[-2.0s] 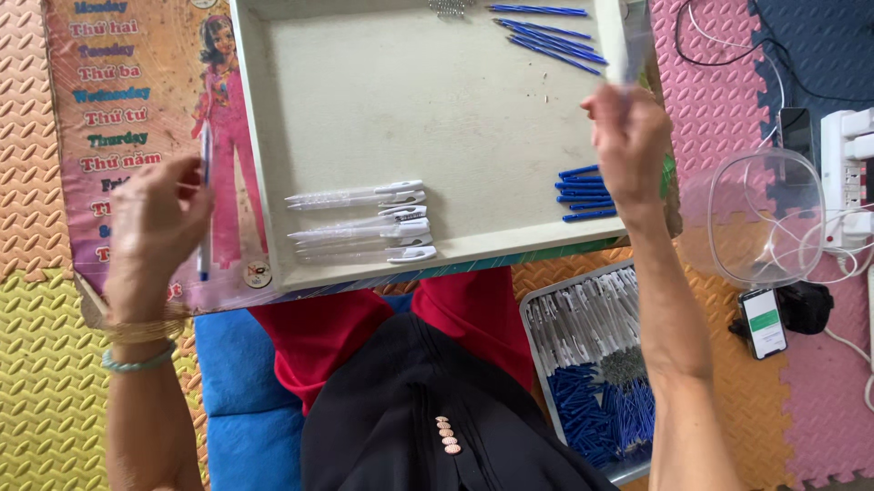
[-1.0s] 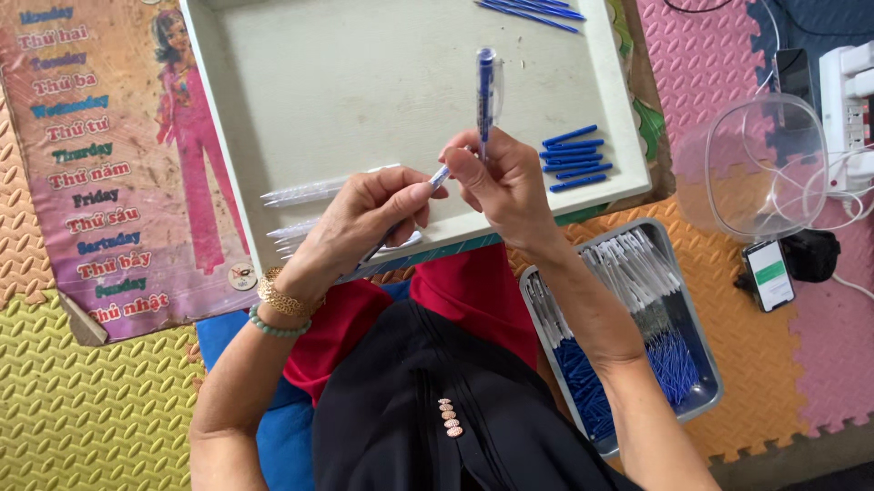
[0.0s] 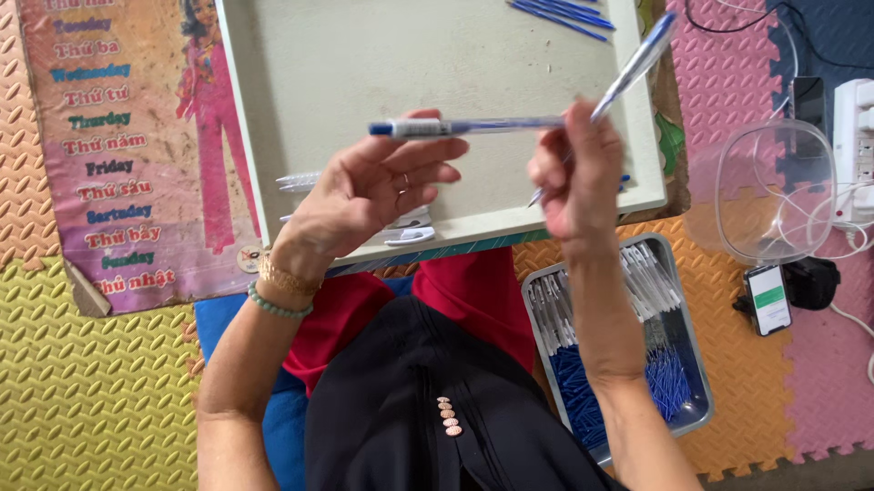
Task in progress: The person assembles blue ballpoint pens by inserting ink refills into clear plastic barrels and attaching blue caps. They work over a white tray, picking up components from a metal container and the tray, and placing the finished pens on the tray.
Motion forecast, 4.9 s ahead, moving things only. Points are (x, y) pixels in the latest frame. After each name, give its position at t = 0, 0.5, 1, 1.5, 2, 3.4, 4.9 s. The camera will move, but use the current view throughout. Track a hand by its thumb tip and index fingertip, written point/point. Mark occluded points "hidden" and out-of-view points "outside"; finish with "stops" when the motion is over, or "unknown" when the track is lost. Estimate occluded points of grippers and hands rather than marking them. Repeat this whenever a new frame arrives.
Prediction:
clear pen barrel with white clip: (471, 125) (419, 148) (442, 173) (450, 180) (453, 178) (451, 214) (436, 215)
assembled blue ballpoint pen: (605, 104) (599, 141) (592, 163) (586, 175) (585, 179) (591, 79) (587, 103)
blue pen plunger cap: (382, 128) (399, 56) (461, 93) (477, 99) (476, 95) (524, 139) hidden
left hand: (408, 202)/(435, 120) (433, 147)/(442, 114) (433, 140)/(472, 132) (448, 146)/(477, 143) (454, 147)/(480, 134) (472, 183)/(506, 167) (465, 182)/(488, 167)
right hand: (568, 108)/(561, 135) (581, 139)/(541, 167) (519, 158)/(529, 154) (489, 160)/(504, 160) (490, 161)/(507, 162) (550, 98)/(544, 121) (589, 122)/(597, 115)

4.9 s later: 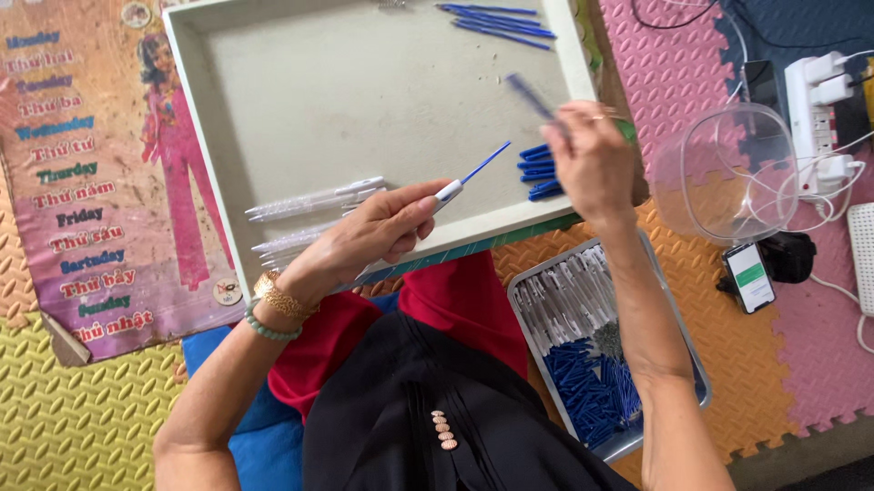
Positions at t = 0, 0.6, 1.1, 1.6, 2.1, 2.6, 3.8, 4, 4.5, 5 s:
clear pen barrel with white clip: (407, 233) (396, 219) (332, 197) (321, 180) (323, 131) (280, 164) (341, 213) (328, 226) (357, 225) (383, 239)
assembled blue ballpoint pen: (544, 112) (514, 105) (594, 25) (576, 11) (434, 99) (468, 96) outside outside (517, 102) (492, 208)
thin blue ink refill: (486, 162) (478, 167) (515, 45) (507, 51) stops
left hand: (429, 200)/(453, 182) (428, 195)/(449, 174) (359, 178)/(388, 165) (359, 168)/(373, 154) (382, 133)/(379, 147) (337, 147)/(346, 137) (352, 212)/(361, 175) (333, 207)/(358, 179) (346, 193)/(380, 176) (378, 210)/(399, 188)
right hand: (548, 129)/(555, 122) (487, 147)/(488, 136) (561, 32)/(557, 43) (562, 26)/(567, 13) (414, 111)/(396, 126) (440, 131)/(432, 128) (396, 16)/(392, 13) (383, 14)/(386, 13) (474, 108)/(439, 141) (407, 213)/(409, 212)

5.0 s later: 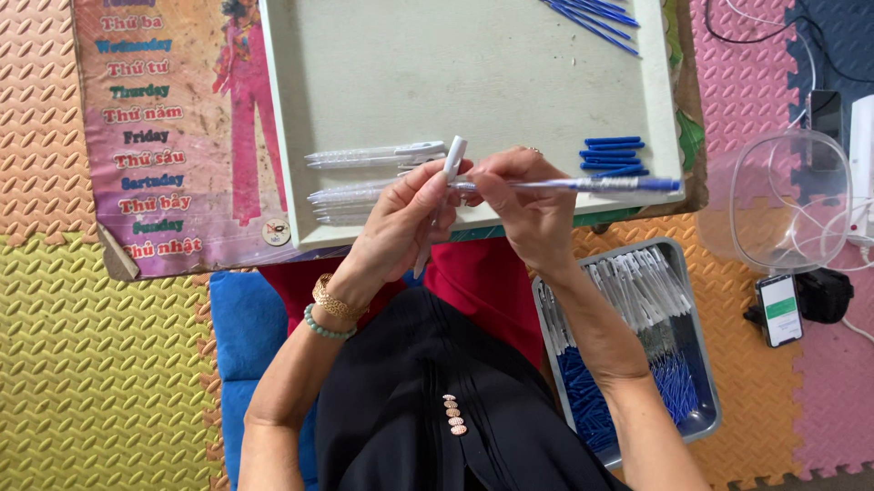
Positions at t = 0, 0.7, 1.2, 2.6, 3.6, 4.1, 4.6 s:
clear pen barrel with white clip: (438, 205) (518, 168) (514, 207) (515, 232) (474, 235) (477, 229) (512, 236)
assembled blue ballpoint pen: (567, 184) (647, 177) (642, 259) (649, 222) (577, 203) (557, 228) (663, 208)
left hand: (441, 174)/(462, 157) (535, 131)/(554, 114) (533, 192)/(548, 175) (519, 217)/(544, 199) (473, 225)/(500, 204) (473, 221)/(504, 200) (514, 238)/(538, 208)
right hand: (478, 177)/(478, 178) (565, 134)/(570, 132) (551, 210)/(559, 204) (572, 211)/(565, 212) (512, 210)/(498, 203) (497, 216)/(504, 210) (604, 200)/(569, 213)

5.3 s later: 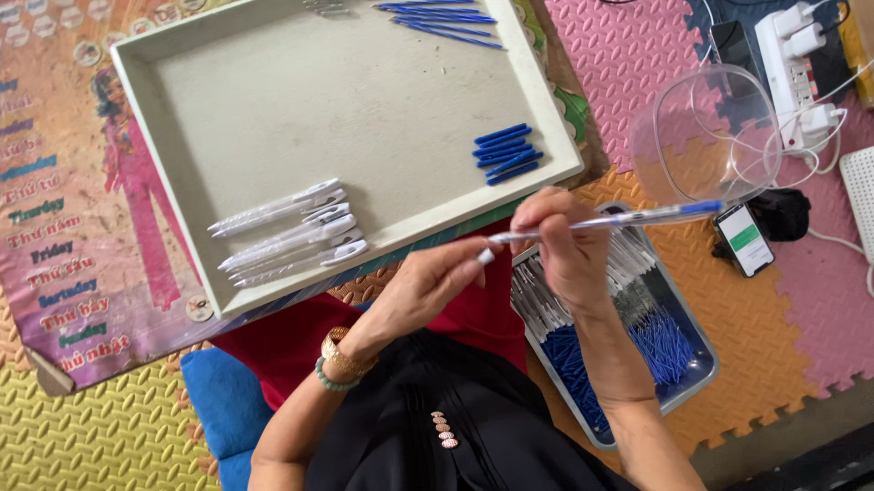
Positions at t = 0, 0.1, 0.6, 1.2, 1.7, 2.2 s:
clear pen barrel with white clip: (472, 267) (470, 268) (321, 299) (251, 296) (192, 301) (147, 304)
assembled blue ballpoint pen: (608, 222) (664, 214) (712, 203) (689, 205) (648, 138) (633, 179)
clear plastic tub: (706, 139) (706, 139) (711, 145) (664, 144) (632, 59) (607, 114)
left hand: (474, 264)/(496, 242) (473, 271)/(495, 249) (321, 299)/(348, 275) (241, 300)/(266, 276) unknown
right hand: (564, 216)/(526, 228) (628, 196)/(578, 213) (699, 186)/(700, 196) (655, 212)/(704, 203) (626, 140)/(670, 135) (606, 178)/(635, 176)

